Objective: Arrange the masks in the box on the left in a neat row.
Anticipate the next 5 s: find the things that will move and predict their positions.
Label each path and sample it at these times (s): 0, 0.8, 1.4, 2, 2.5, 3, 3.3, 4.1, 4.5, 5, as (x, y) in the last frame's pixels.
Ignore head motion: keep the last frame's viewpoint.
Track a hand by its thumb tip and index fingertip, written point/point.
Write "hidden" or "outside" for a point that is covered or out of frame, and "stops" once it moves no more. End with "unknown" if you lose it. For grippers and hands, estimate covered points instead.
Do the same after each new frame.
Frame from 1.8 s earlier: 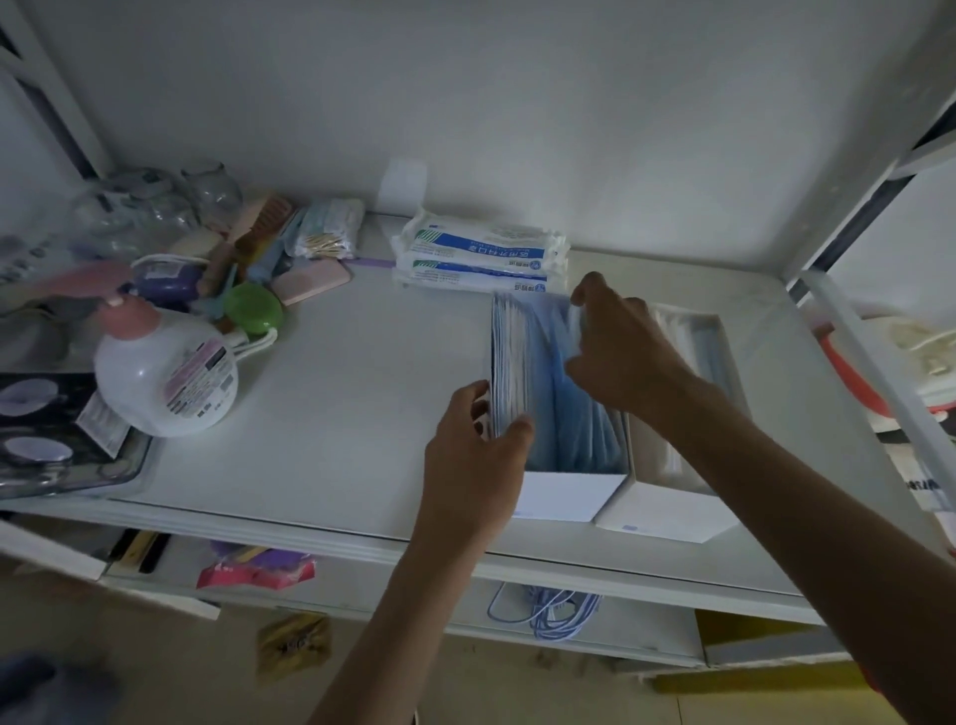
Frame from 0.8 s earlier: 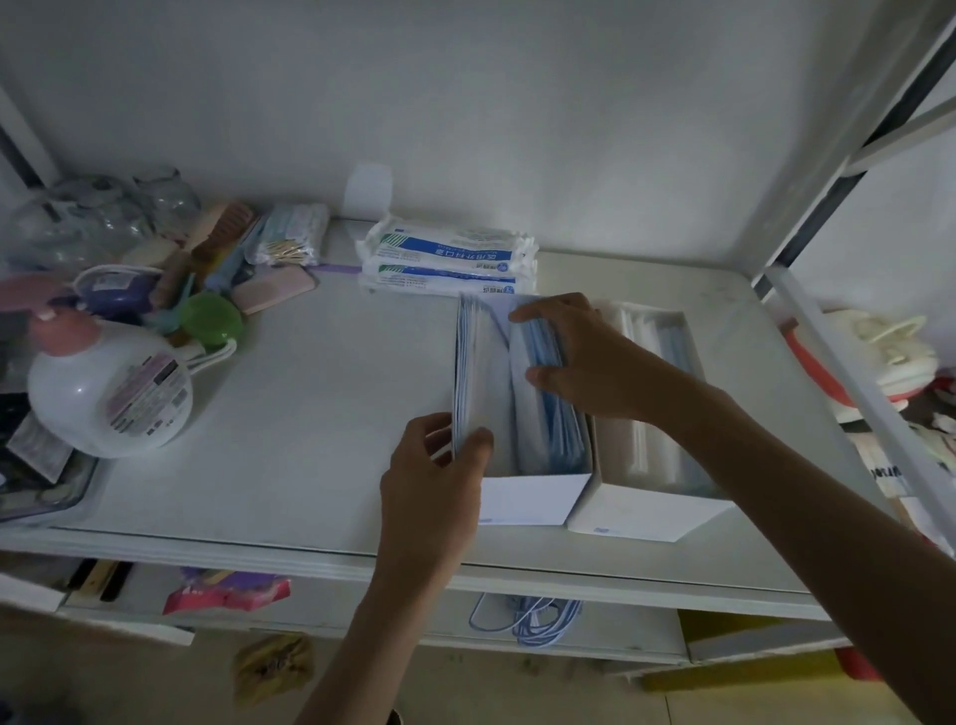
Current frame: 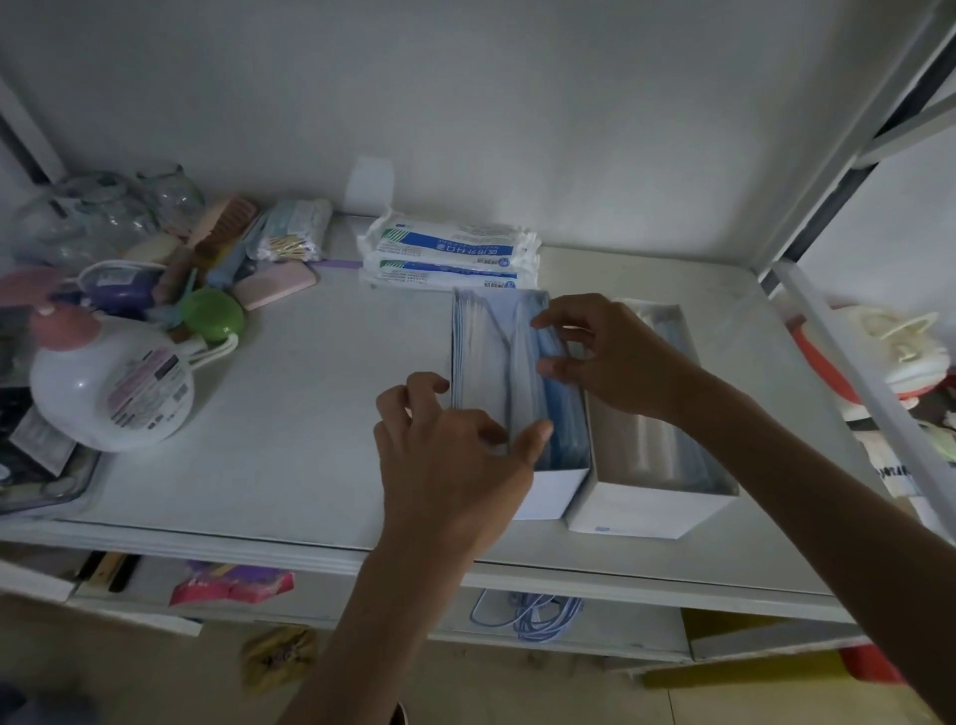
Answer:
bunch of white masks: (481, 366) (481, 364) (479, 365) (483, 378) (507, 393) (512, 398) stops
row of blue masks: (553, 392) (551, 393) (544, 389) (571, 435) stops
left hand: (546, 415)/(510, 448) (559, 440)/(501, 407) (494, 435)/(479, 370) (503, 407)/(473, 360) (462, 425)/(463, 388) (458, 420)/(465, 386) (453, 422)/(466, 390) (457, 411)/(453, 380) (450, 419)/(446, 388) (448, 424)/(458, 393)
right hand: (534, 365)/(529, 322) (551, 368)/(512, 324) (565, 343)/(558, 284) (475, 352)/(497, 355) (506, 348)/(497, 348) (504, 361)/(486, 360) (491, 390)/(492, 352) (512, 379)/(512, 390) (519, 358)/(515, 363) (455, 358)/(481, 378)

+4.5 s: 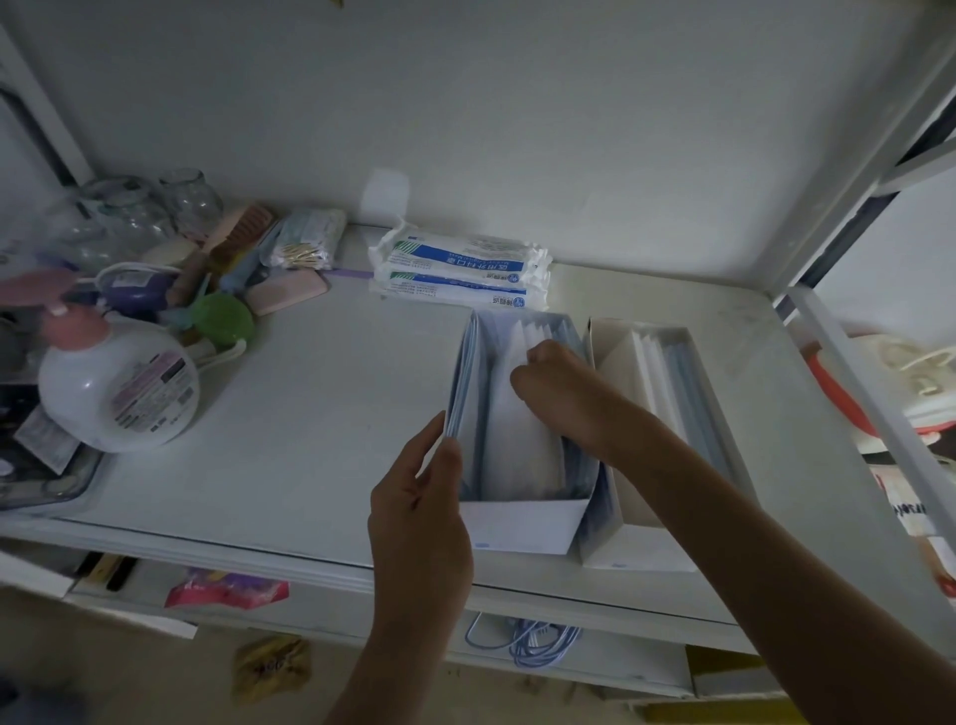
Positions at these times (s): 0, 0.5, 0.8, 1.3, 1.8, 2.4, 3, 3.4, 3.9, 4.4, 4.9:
bluish-white cardboard mask box: (523, 444) (522, 444) (524, 445) (525, 445) (535, 446) (513, 442) (506, 434) stops
bunch of white masks: (521, 419) (520, 420) (525, 422) (535, 421) (526, 420) (583, 329) (715, 414) (697, 396) (676, 389) (675, 420) (662, 433)
row of blue masks: (578, 463) (578, 463) (482, 412) (497, 421) (471, 398) (516, 409) stops
left hand: (450, 437)/(448, 404) (449, 441)/(460, 410) (453, 437)/(468, 409) (451, 437)/(472, 418) (508, 446)/(502, 408) (466, 439)/(448, 379) (717, 602)/(671, 498) (659, 620)/(698, 543) (654, 644)/(696, 548) (665, 616)/(684, 533) (652, 579)/(675, 549)
right hand: (524, 376)/(520, 381) (459, 374)/(485, 394) (488, 388)/(497, 403) (510, 396)/(503, 353) (503, 385)/(490, 385) (595, 302)/(588, 247) (719, 390)/(697, 341) (699, 367)/(686, 319) (682, 365)/(674, 314) (669, 391)/(701, 335) (624, 391)/(628, 349)

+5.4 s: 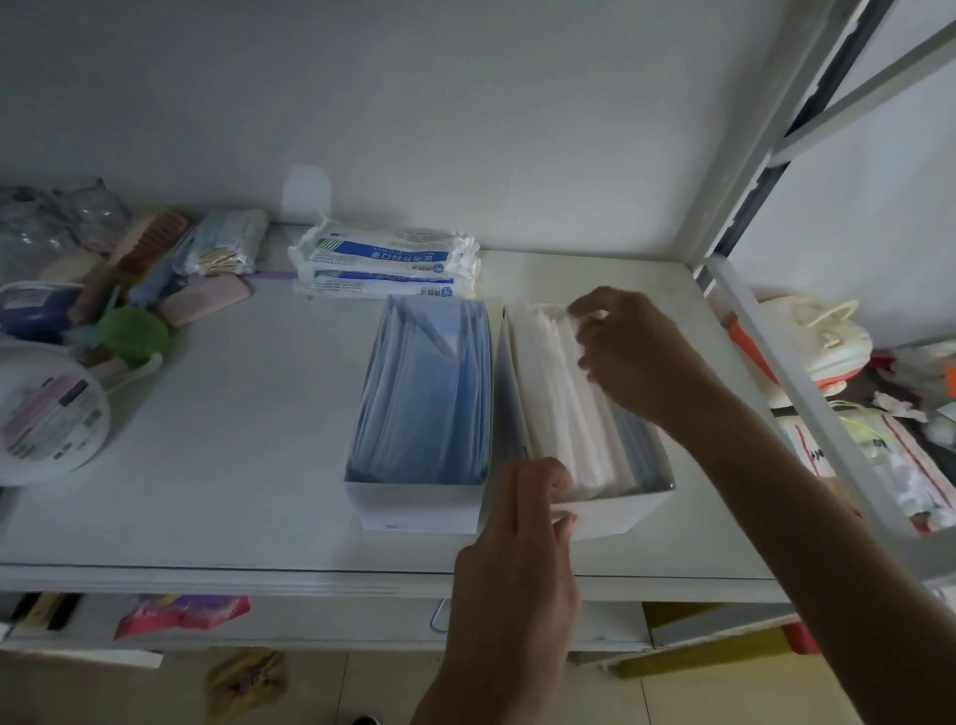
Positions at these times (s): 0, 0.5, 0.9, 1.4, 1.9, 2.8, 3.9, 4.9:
bunch of white masks: (565, 401) (539, 372) (539, 372) (539, 372) (539, 372) hidden hidden hidden
bunch of wrapped blue masks: (639, 445) (636, 387) (609, 386) (593, 373) (581, 372) (605, 393) (595, 400) (610, 402)
left hand: (585, 529)/(574, 492) (637, 542)/(603, 408) (628, 520)/(600, 406) (629, 562)/(587, 425) (628, 560)/(583, 438) (617, 560)/(580, 443) (614, 523)/(575, 406) (619, 502)/(617, 397)
right hand: (589, 328)/(567, 328) (629, 379)/(623, 385) (607, 401)/(610, 412) (588, 407)/(588, 408) (577, 402)/(594, 392) (629, 348)/(614, 337) (573, 365)/(575, 357) (574, 376)/(588, 337)

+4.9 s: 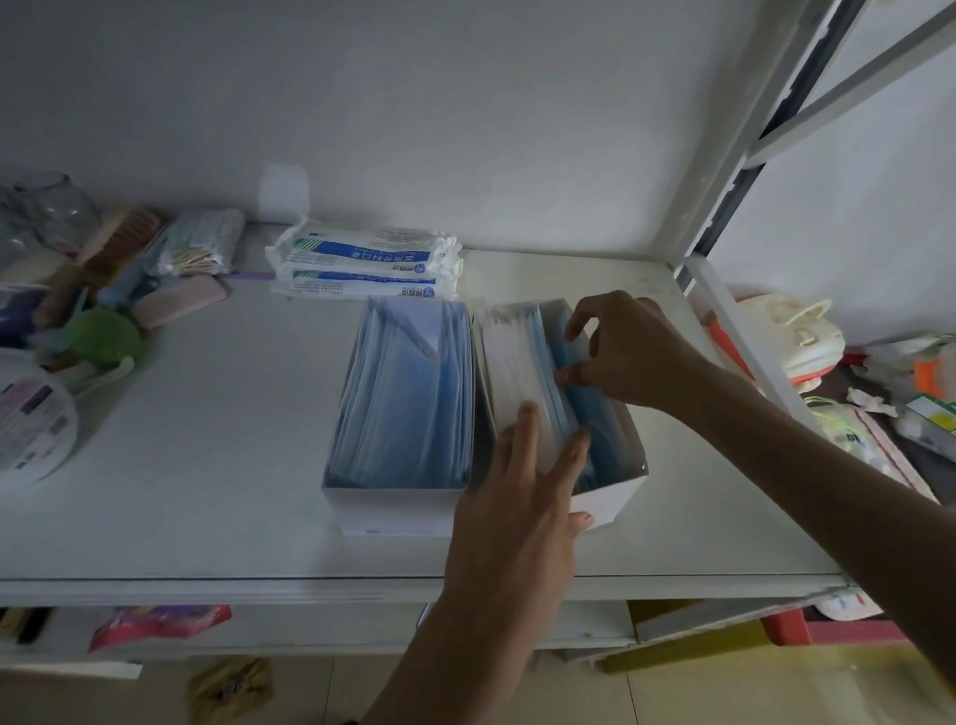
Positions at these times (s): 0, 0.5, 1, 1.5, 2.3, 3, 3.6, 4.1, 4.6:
bluish-white cardboard mask box: (403, 426) (403, 426) (403, 426) (403, 426) (403, 426) (403, 426) (403, 426) (403, 426) (422, 432)
bunch of wrapped blue masks: (589, 404) (591, 396) (581, 399) (581, 400) (587, 399) (627, 357) (524, 263) (333, 292) (408, 325)
row of blue masks: (406, 399) (406, 399) (406, 399) (406, 399) (406, 399) (406, 399) (406, 399) (406, 399) (447, 403)
left hand: (600, 502)/(597, 398) (598, 527)/(583, 418) (600, 500)/(557, 388) (602, 495)/(552, 383) (602, 498)/(557, 388) (613, 539)/(571, 412) (412, 267)/(438, 312) (315, 292)/(305, 311) (400, 341)/(368, 327)
right hand: (555, 376)/(570, 337) (594, 345)/(585, 332) (573, 362)/(562, 334) (576, 364)/(568, 356) (580, 375)/(571, 341) (625, 309)/(608, 288) (548, 276)/(573, 233) (430, 247)/(422, 263) (480, 333)/(465, 343)

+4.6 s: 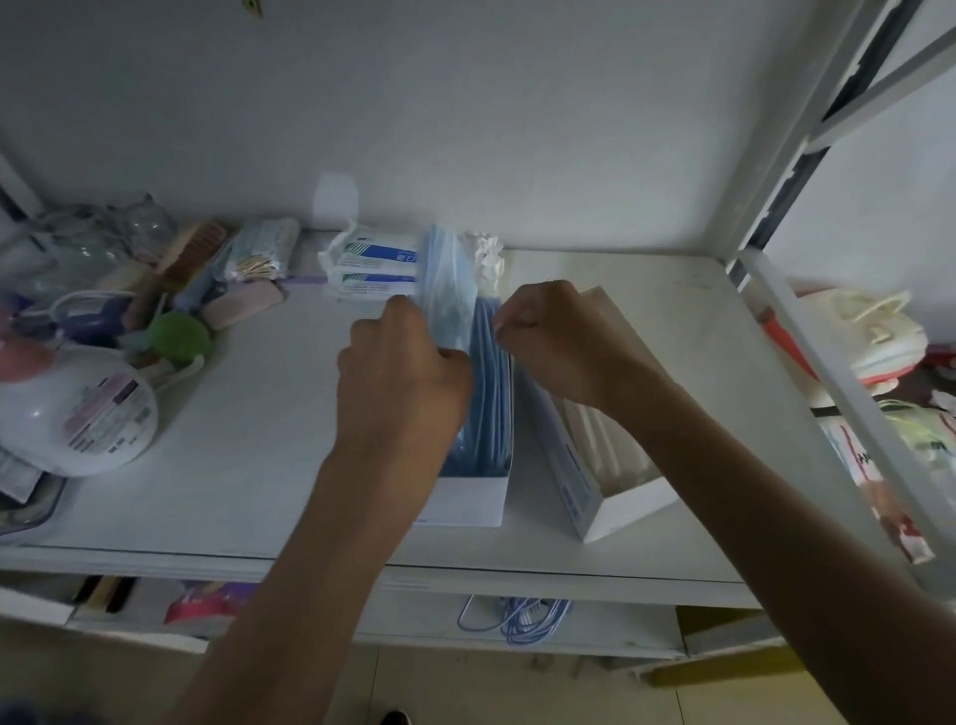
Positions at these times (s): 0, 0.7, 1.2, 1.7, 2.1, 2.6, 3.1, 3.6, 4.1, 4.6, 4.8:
bluish-white cardboard mask box: (463, 426) (454, 419) (452, 419) (445, 425) (438, 427) (438, 431) (441, 430) (446, 434) (440, 430) (449, 431) (456, 433)
bunch of wrapped blue masks: (450, 321) (461, 358) hidden hidden hidden hidden hidden hidden hidden hidden hidden
row of blue masks: (487, 396) (486, 382) (444, 395) (440, 402) (434, 408) (429, 412) (424, 409) (432, 417) stops
left hand: (442, 337)/(412, 324) (488, 387)/(460, 396) (398, 402)/(398, 397) (393, 408)/(391, 410) (383, 409)/(386, 412) (383, 402)/(389, 410) (390, 405)/(389, 426) (393, 406)/(380, 441) (390, 415)/(398, 419) (414, 413)/(397, 400) (407, 419)/(407, 406)
right hand: (519, 329)/(505, 340) (518, 334)/(513, 350) (433, 353)/(416, 347) (464, 397)/(459, 388) (469, 385)/(436, 373) (462, 403)/(457, 401) (483, 376)/(484, 390) (442, 431)/(404, 391) (456, 398)/(455, 403) (506, 398)/(481, 408) (463, 384)/(428, 390)

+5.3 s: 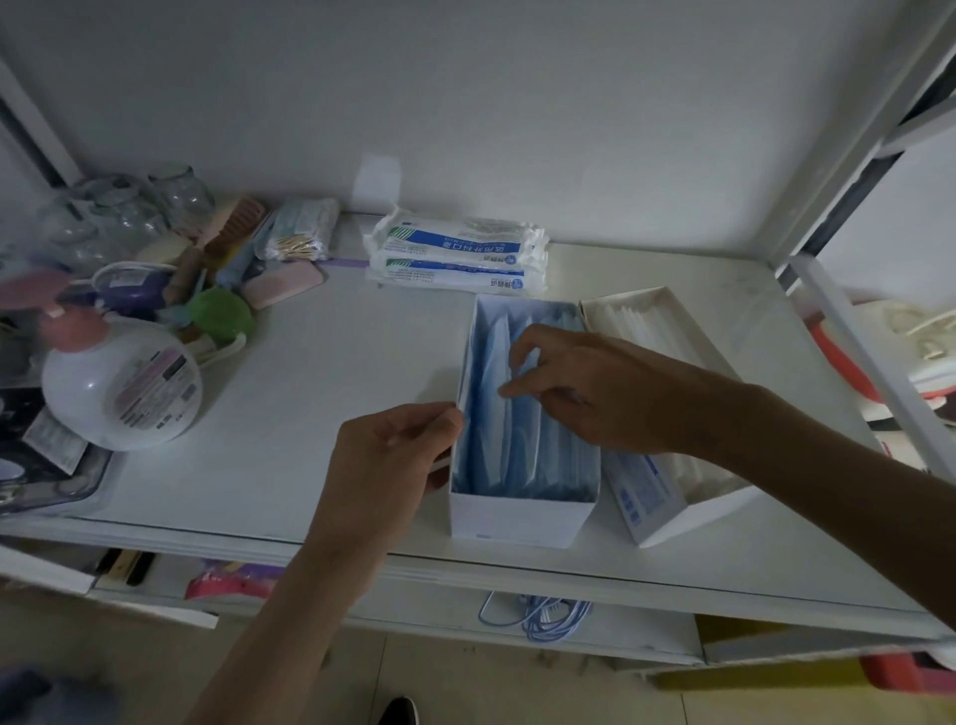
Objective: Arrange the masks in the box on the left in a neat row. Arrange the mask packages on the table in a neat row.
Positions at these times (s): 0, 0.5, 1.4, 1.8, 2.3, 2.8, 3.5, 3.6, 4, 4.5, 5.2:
bluish-white cardboard mask box: (524, 431) (529, 432) (530, 432) (522, 428) (521, 428) (521, 425) (523, 425) (528, 422) (529, 410) (586, 410) (586, 410)
cream-white cardboard mask box: (669, 425) (669, 425) (669, 425) (669, 425) (669, 425) (669, 425) (669, 425) (678, 425) (659, 424) (712, 419) (712, 419)
row of blue masks: (523, 410) (531, 414) (516, 391) (513, 398) (514, 399) (516, 396) (524, 393) (528, 392) (539, 382) (561, 390) (561, 390)
left hand: (458, 412)/(468, 408) (506, 431)/(464, 394) (559, 433)/(478, 361) (489, 415)/(472, 382) (487, 411)/(487, 397) (477, 413)/(477, 393) (523, 417)/(488, 394) (536, 419)/(486, 378) (550, 413)/(492, 355) (440, 317)/(424, 336) (428, 269)/(429, 274)
right hand: (534, 387)/(499, 389) (540, 385)/(482, 370) (600, 357)/(531, 362) (566, 414)/(522, 380) (606, 402)/(544, 372) (549, 425)/(498, 365) (772, 376)/(748, 352) (747, 398)/(726, 400) (712, 399)/(695, 399) (673, 245)/(670, 210) (430, 232)/(472, 242)

